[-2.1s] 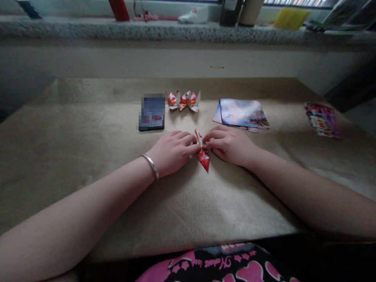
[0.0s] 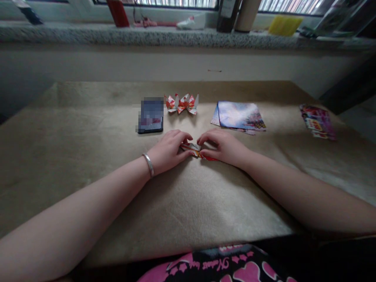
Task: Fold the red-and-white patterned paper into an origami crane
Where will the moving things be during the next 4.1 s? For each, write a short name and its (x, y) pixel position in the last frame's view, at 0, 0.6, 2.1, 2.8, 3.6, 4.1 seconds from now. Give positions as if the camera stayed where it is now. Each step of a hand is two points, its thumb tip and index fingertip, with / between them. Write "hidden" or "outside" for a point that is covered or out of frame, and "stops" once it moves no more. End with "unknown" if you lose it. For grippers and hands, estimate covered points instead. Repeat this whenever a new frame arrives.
left hand: (193, 152)/(191, 143) (192, 148)/(195, 143) (188, 147)/(191, 147) (192, 156)/(193, 154) (195, 154)/(192, 152) (190, 151)/(192, 150)
right hand: (200, 153)/(199, 146) (202, 151)/(202, 149) (202, 155)/(199, 152) stops

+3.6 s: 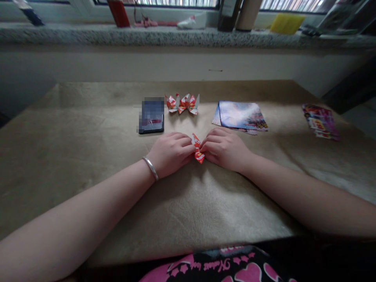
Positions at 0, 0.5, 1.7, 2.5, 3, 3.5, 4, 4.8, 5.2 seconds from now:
left hand: (197, 154)/(193, 152) (192, 152)/(193, 150) (196, 149)/(190, 150) (196, 152)/(196, 148) (196, 152)/(196, 151) (191, 157)/(199, 153) (194, 156)/(195, 155) (188, 153)/(196, 152) (190, 156)/(195, 152)
right hand: (202, 153)/(202, 153) (202, 153)/(200, 152) (199, 147)/(204, 147) (198, 147)/(204, 145) (201, 148)/(201, 147) (203, 155)/(200, 157) (204, 155)/(200, 156) (204, 154)/(203, 151) (207, 150)/(201, 150)

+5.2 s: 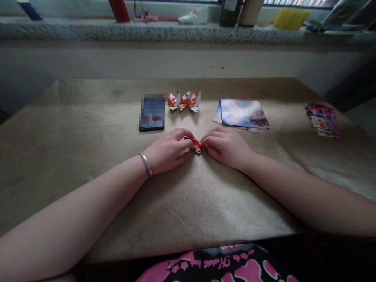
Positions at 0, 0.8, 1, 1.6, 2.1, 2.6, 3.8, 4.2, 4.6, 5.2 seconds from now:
red-and-white patterned origami paper: (197, 146) (196, 147) (196, 147) (196, 146) (197, 148) (198, 148) (196, 152) (196, 158) (197, 159) (197, 153)
left hand: (190, 154)/(195, 150) (193, 150)/(190, 152) (192, 147)/(191, 147) (191, 147)/(195, 143) (194, 149)/(193, 150) (196, 149)/(191, 151) (192, 145)/(192, 145) (195, 150)/(195, 153) stops
right hand: (207, 148)/(201, 148) (202, 150)/(202, 151) (202, 147)/(202, 148) (202, 148)/(202, 145) (203, 150)/(203, 149) (202, 149)/(204, 152) (204, 148)/(201, 146) (205, 154)/(200, 151) (204, 155)/(203, 153) (206, 154)/(204, 156)

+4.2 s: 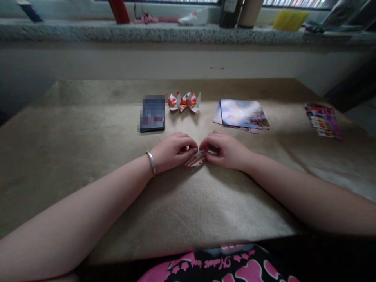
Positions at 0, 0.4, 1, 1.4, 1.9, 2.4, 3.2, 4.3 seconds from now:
red-and-white patterned origami paper: (197, 158) (197, 159) (198, 154) (199, 153) (199, 153) (197, 154) (197, 144) (195, 149)
left hand: (196, 151)/(196, 153) (196, 154)/(198, 155) (196, 153)/(200, 154) (195, 155)/(200, 154) (194, 161)/(200, 154) (184, 160)/(200, 155) (196, 149)/(198, 148) (198, 139)/(192, 147)
right hand: (206, 154)/(201, 151) (205, 155)/(204, 154) (207, 155)/(205, 156) (206, 156)/(205, 154) (206, 155)/(205, 155) (203, 157)/(203, 154) (202, 153)/(202, 149) (198, 153)/(197, 156)

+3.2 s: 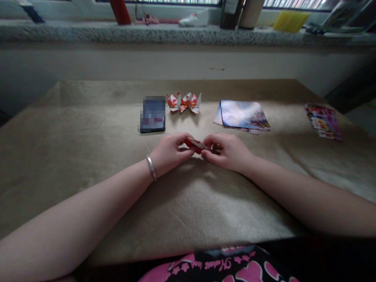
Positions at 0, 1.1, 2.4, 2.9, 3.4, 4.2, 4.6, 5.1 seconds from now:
left hand: (196, 151)/(198, 149) (198, 141)/(193, 148) (199, 150)/(201, 151) (199, 148)/(201, 149) (199, 145)/(194, 148) (202, 153)/(200, 149) (198, 141)/(197, 150) (194, 136)/(195, 137)
right hand: (203, 155)/(203, 150) (199, 154)/(197, 157) (201, 150)/(204, 153) (202, 151)/(205, 153) (200, 157)/(204, 157) (203, 154)/(208, 156) (201, 155)/(203, 158) (202, 154)/(206, 156)

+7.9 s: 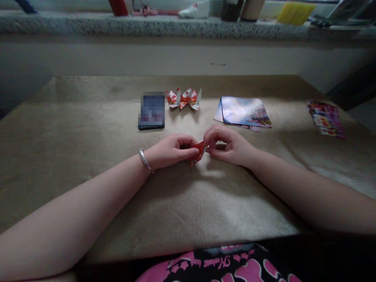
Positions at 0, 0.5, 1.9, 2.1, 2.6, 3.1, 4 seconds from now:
red-and-white patterned origami paper: (198, 152) (198, 152) (196, 147) (195, 146) (194, 145) (195, 143) (196, 141)
left hand: (203, 153)/(199, 158) (204, 155)/(200, 157) (204, 148)/(200, 153) (203, 147)/(197, 152) (202, 145)/(198, 146) stops
right hand: (207, 151)/(207, 148) (210, 148)/(208, 148) (205, 145)/(203, 145) (207, 145)/(203, 147) (206, 145)/(205, 147) (205, 146)/(205, 149) (201, 145)/(204, 140)

